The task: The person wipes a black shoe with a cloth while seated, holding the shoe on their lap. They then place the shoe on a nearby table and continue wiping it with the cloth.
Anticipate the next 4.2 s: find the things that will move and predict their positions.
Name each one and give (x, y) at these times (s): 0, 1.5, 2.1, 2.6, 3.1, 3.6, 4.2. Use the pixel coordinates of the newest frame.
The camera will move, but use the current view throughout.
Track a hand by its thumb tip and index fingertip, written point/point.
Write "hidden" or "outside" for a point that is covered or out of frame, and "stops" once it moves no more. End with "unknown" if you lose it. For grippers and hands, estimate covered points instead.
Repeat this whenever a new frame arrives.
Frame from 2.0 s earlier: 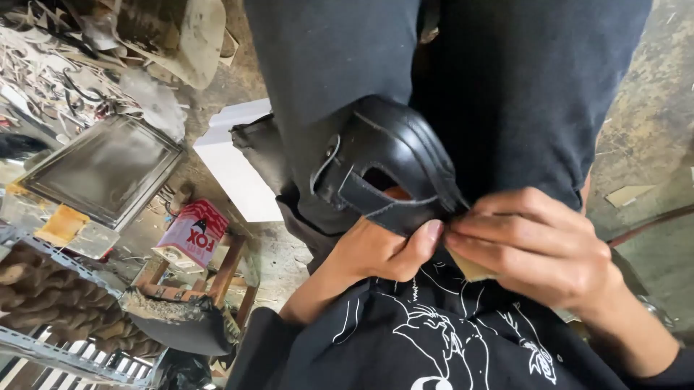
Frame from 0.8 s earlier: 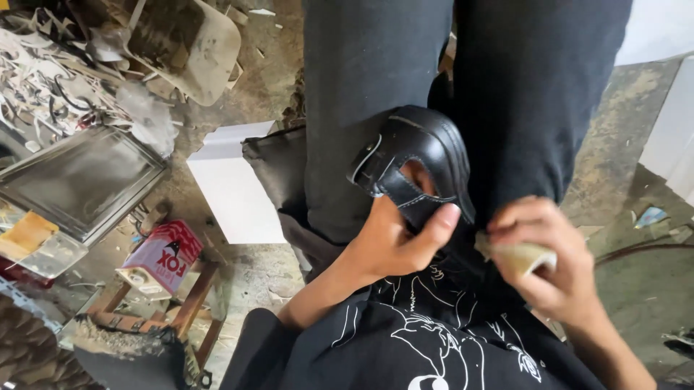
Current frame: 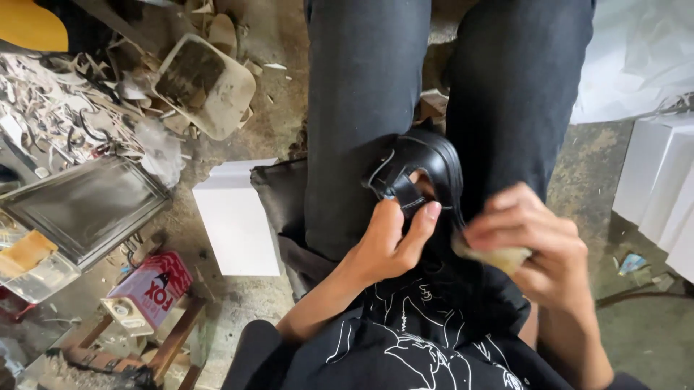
black leather sandal shoe: (423, 179) (463, 174) (454, 185) (439, 180) (466, 196) (472, 241) (476, 258)
folded beige cloth: (497, 257) (465, 274) (511, 243) (460, 247) (566, 211) (547, 250) (619, 274)
left hand: (436, 206)/(441, 203) (463, 250)/(462, 231) (452, 237)/(459, 239) (424, 240)/(429, 239) (497, 235)/(484, 206) (520, 270)/(516, 274) (526, 306)/(496, 301)
right hand: (484, 255)/(471, 244) (458, 269)/(451, 242) (506, 221)/(501, 223) (442, 233)/(454, 225) (557, 216)/(559, 197) (544, 228)/(533, 225) (617, 283)/(582, 266)

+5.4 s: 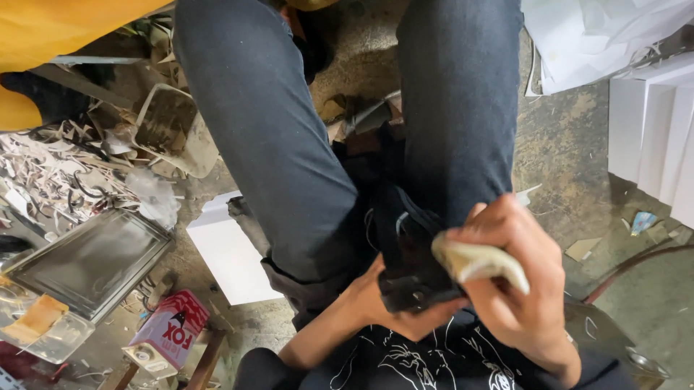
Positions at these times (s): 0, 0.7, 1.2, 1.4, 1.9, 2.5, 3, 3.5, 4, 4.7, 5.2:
black leather sandal shoe: (412, 255) (413, 251) (418, 254) (424, 253) (430, 215) (437, 189) (429, 184) (417, 192) (418, 198) (395, 249) (389, 236)
folded beige cloth: (479, 261) (496, 229) (486, 253) (484, 323) (436, 296) (422, 284) (421, 281) (411, 291) (425, 273) (452, 293) (407, 320)
left hand: (457, 300)/(459, 276) (449, 305)/(441, 295) (457, 302)/(452, 288) (465, 303)/(444, 294) (462, 267)/(456, 265) (393, 192)/(393, 189) (386, 193)/(388, 186) (453, 240)/(456, 222) (475, 282)/(480, 252) (422, 342)/(382, 310) (415, 318)/(376, 294)
right hand: (461, 248)/(457, 243) (461, 225)/(468, 216) (460, 249)/(455, 241) (469, 306)/(462, 289) (426, 270)/(436, 261) (415, 270)/(409, 257) (406, 257)/(404, 260) (423, 286)/(402, 271) (446, 230)/(438, 231) (428, 298)/(428, 291) (390, 315)/(386, 301)

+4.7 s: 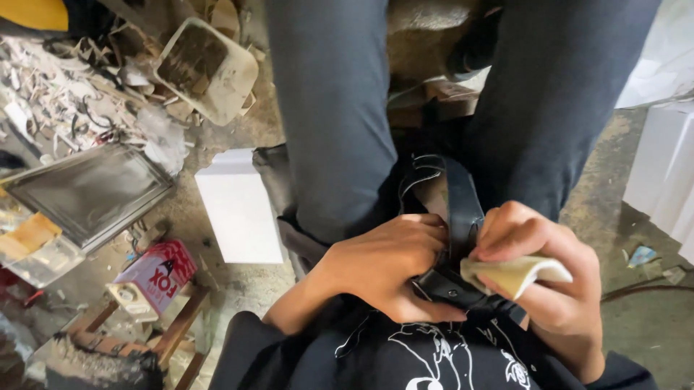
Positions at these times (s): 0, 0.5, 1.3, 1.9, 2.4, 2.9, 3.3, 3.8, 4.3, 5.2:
black leather sandal shoe: (447, 222) (436, 209) (443, 208) (437, 219) (439, 227) (429, 238) (420, 230) (420, 224) (423, 220) (451, 136)
folded beige cloth: (514, 273) (453, 294) (463, 291) (463, 329) (507, 233) (531, 208) (451, 242) (432, 246) (439, 246) (491, 230)
left hand: (463, 319)/(420, 281) (449, 297)/(412, 266) (454, 300)/(417, 254) (446, 304)/(414, 270) (448, 309)/(414, 280) (415, 346)/(406, 311) (412, 332)/(410, 243) (405, 333)/(409, 242) (405, 330)/(413, 246) (448, 224)/(453, 199)
right hand: (487, 273)/(485, 267) (435, 286)/(431, 272) (440, 284)/(440, 269) (531, 334)/(470, 301) (487, 233)/(485, 222) (497, 205)/(511, 206) (446, 236)/(445, 232) (435, 261)/(423, 267) (451, 252)/(445, 250) (474, 218)/(478, 212)

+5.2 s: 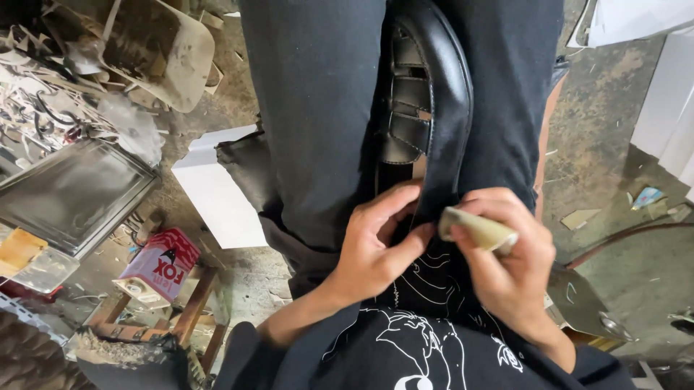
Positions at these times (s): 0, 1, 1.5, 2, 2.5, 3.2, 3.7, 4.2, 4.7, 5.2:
black leather sandal shoe: (428, 125) (433, 122) (429, 122) (427, 128) (427, 136) (418, 127) (424, 131) (422, 133) (424, 144) (426, 133)
folded beige cloth: (477, 230) (449, 212) (437, 222) (576, 155) (476, 190) (440, 196) (453, 193) (451, 189) (634, 121) (432, 228)
left hand: (430, 225)/(435, 197) (428, 251)/(429, 182) (426, 254)/(431, 184) (403, 243)/(424, 158) (377, 210)/(422, 167) (355, 195)/(415, 165) (362, 189)/(431, 164) (366, 191)/(429, 168) (360, 179)/(426, 162) (360, 190)/(426, 165)
right hand: (459, 217)/(463, 209) (447, 192)/(446, 182) (437, 191)/(446, 179) (549, 147)/(570, 131) (464, 178)/(470, 170) (441, 188)/(435, 176) (444, 177)/(450, 171) (447, 178)/(449, 169) (595, 113)/(596, 106) (438, 222)/(426, 209)

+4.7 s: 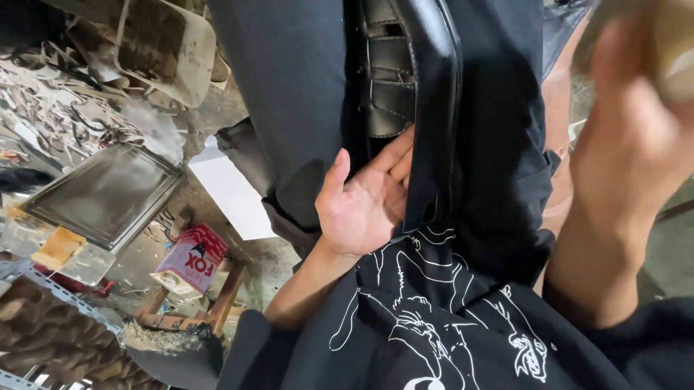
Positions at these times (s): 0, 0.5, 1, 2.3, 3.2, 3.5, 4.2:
black leather sandal shoe: (414, 108) (415, 94) (409, 87) (421, 100) (457, 86) (447, 71) (466, 70)
folded beige cloth: (651, 43) (424, 197) (447, 152) outside outside (644, 23) (543, 32)
left hand: (347, 151)/(420, 129) (345, 161)/(420, 132) (352, 154)/(425, 122) (377, 116)/(447, 110) (451, 118)/(458, 82) (457, 95)/(452, 49) (473, 117)/(479, 87)
right hand: (601, 41)/(602, 32) (430, 189)/(417, 177) (461, 122)/(442, 110) (522, 4)/outside outside (592, 11)/(591, 7) (495, 5)/outside

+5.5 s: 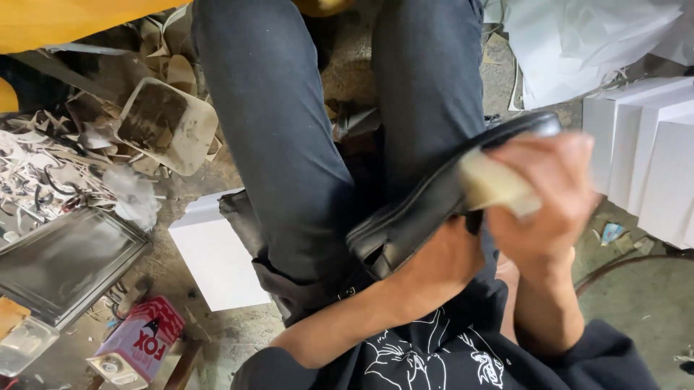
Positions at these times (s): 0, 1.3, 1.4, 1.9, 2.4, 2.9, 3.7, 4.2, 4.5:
black leather sandal shoe: (439, 195) (438, 101) (451, 33) outside outside stops
black leather sandal shoe: hidden outside outside outside outside outside (365, 161) (357, 149) (351, 153)
folded beige cloth: (496, 184) (598, 162) (556, 151) (522, 135) (512, 134) (508, 138) (472, 161) (432, 99) (417, 90)
left hand: (463, 228)/(469, 232) (444, 158)/(452, 135) (460, 95)/(466, 82) outside outside (338, 57)/outside (385, 169)/(389, 143) (380, 145)/(411, 121) (381, 153)/(403, 117)
right hand: (503, 146)/(528, 136) (573, 154)/(583, 138) (529, 140)/(539, 132) (505, 126)/(504, 126) (494, 126)/(493, 121) (496, 126)/(493, 124) (448, 156)/(454, 148) (421, 87)/(414, 78) (417, 71)/(416, 60)

